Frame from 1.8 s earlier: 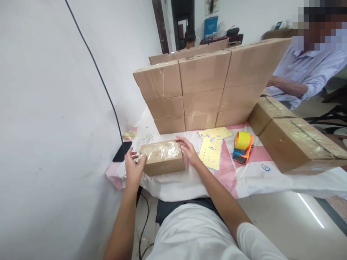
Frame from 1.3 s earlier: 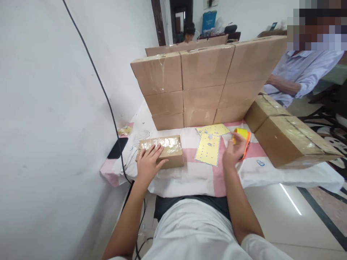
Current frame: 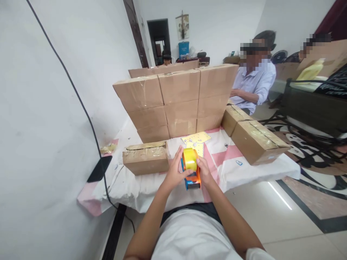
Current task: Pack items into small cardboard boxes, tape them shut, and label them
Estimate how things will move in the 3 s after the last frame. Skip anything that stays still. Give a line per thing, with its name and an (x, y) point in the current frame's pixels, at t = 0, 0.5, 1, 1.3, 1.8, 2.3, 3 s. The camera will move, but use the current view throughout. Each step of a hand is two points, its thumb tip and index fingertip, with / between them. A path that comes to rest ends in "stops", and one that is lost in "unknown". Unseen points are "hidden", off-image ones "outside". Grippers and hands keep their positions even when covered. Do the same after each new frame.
orange and blue tape dispenser with yellow roll: (191, 168) (188, 175) (191, 169) (192, 167) (193, 166) (197, 164) (201, 157)
left hand: (193, 171)/(184, 149) (191, 177)/(188, 156) (190, 174)/(188, 170) (194, 175)/(193, 176) (193, 172)/(194, 176) (195, 175)/(197, 178) (200, 176)/(200, 179)
right hand: (194, 159)/(191, 160) (183, 169)/(182, 164) (187, 161)/(188, 161) (187, 160)/(189, 160) (188, 158)/(188, 158) (193, 155)/(191, 155) (195, 146)/(198, 145)

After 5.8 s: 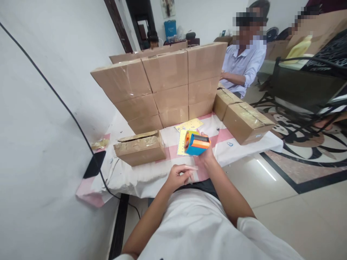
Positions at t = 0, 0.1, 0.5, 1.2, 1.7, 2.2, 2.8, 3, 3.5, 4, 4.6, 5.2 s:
orange and blue tape dispenser with yellow roll: (197, 144) (201, 135) (206, 136) (205, 132) stops
strip of clear tape: (194, 170) (183, 166) (168, 154) (142, 170) (122, 159) (117, 145) (120, 142) (120, 144) (123, 143) (124, 142) hidden hidden
small blue-edged white label sticker: hidden hidden hidden hidden hidden hidden hidden hidden hidden hidden (190, 130) (184, 136)
left hand: (192, 171)/(195, 170) (185, 163)/(187, 162) (172, 153)/(173, 152) (148, 171)/(152, 168) (127, 162)/(129, 154) (118, 146)/(118, 146) (119, 147)/(118, 144) (119, 148)/(116, 148) (118, 151)/(114, 154) (123, 153)/(123, 147) (119, 155)/(118, 149) (117, 163)/(118, 160)
right hand: (201, 132)/(192, 135) (203, 132)/(198, 131) (208, 134)/(213, 129) (141, 164)/(139, 163) (117, 152)/(126, 154) (111, 137)/(122, 138) (119, 137)/(124, 139) (120, 138)/(125, 139) (125, 133)/(128, 131) (128, 132)/(125, 130) (192, 131)/(189, 132) (183, 137)/(183, 136)

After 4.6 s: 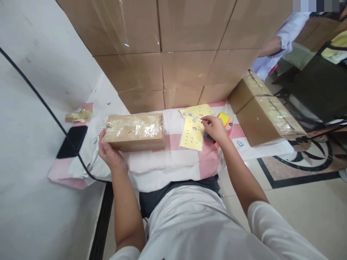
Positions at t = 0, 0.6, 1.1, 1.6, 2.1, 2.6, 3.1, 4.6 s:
small blue-edged white label sticker: (202, 121) (194, 127) (184, 147) (193, 152) (194, 155) (197, 160) (198, 158) (195, 153)
left hand: (106, 142)/(104, 131) (103, 152)/(104, 146) (185, 150)/(181, 147) (192, 156)/(187, 151) (189, 155)/(187, 154) (193, 158)/(190, 157) (194, 164)/(198, 161) (191, 152)/(189, 156)
right hand: (204, 123)/(199, 122) (192, 129)/(192, 127) (186, 149)/(185, 145) (198, 152)/(199, 147) (200, 156)/(199, 151) (205, 162)/(202, 151) (201, 161)/(204, 154) (197, 156)/(201, 152)

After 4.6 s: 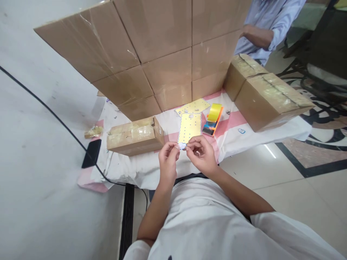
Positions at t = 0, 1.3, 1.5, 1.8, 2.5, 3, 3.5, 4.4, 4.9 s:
small blue-edged white label sticker: (183, 146) (166, 143) (169, 144) (170, 146) (169, 145) (165, 131) (161, 131) stops
left hand: (178, 146)/(178, 149) (164, 143)/(166, 147) (167, 148)/(169, 149) (165, 150)/(170, 150) (164, 149)/(168, 148) (160, 147)/(164, 146) unknown
right hand: (185, 148)/(188, 144) (191, 131)/(191, 128) (185, 128)/(186, 134) (170, 148)/(172, 151) (169, 148)/(169, 149) (164, 130)/(167, 135) (160, 131)/(163, 134) (160, 132)/(158, 132) (161, 132)/(159, 132)

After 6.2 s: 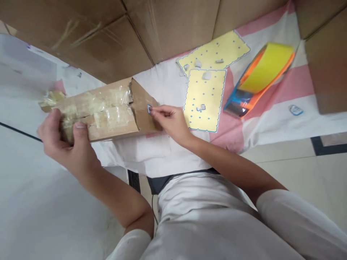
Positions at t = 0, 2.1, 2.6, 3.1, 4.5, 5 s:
taped small cardboard box: (104, 113) (123, 123) outside outside outside outside
small blue-edged white label sticker: (150, 109) hidden hidden hidden outside outside
right hand: (150, 110)/(147, 109) (134, 155)/(147, 67) unknown

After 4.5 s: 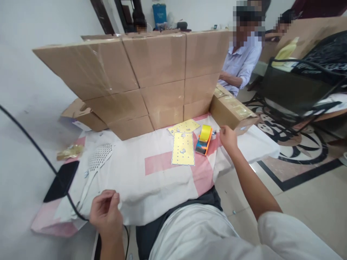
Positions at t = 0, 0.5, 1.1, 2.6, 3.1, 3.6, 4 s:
open small cardboard box with torn flaps: (86, 116) (79, 122) (71, 128) hidden hidden (139, 155) (139, 154)
purple tissue pack: hidden hidden hidden (81, 113) (82, 115) (70, 127) (131, 149)
right hand: (221, 131)/(220, 128) (215, 155)/(217, 155) (215, 154)/(215, 150) unknown

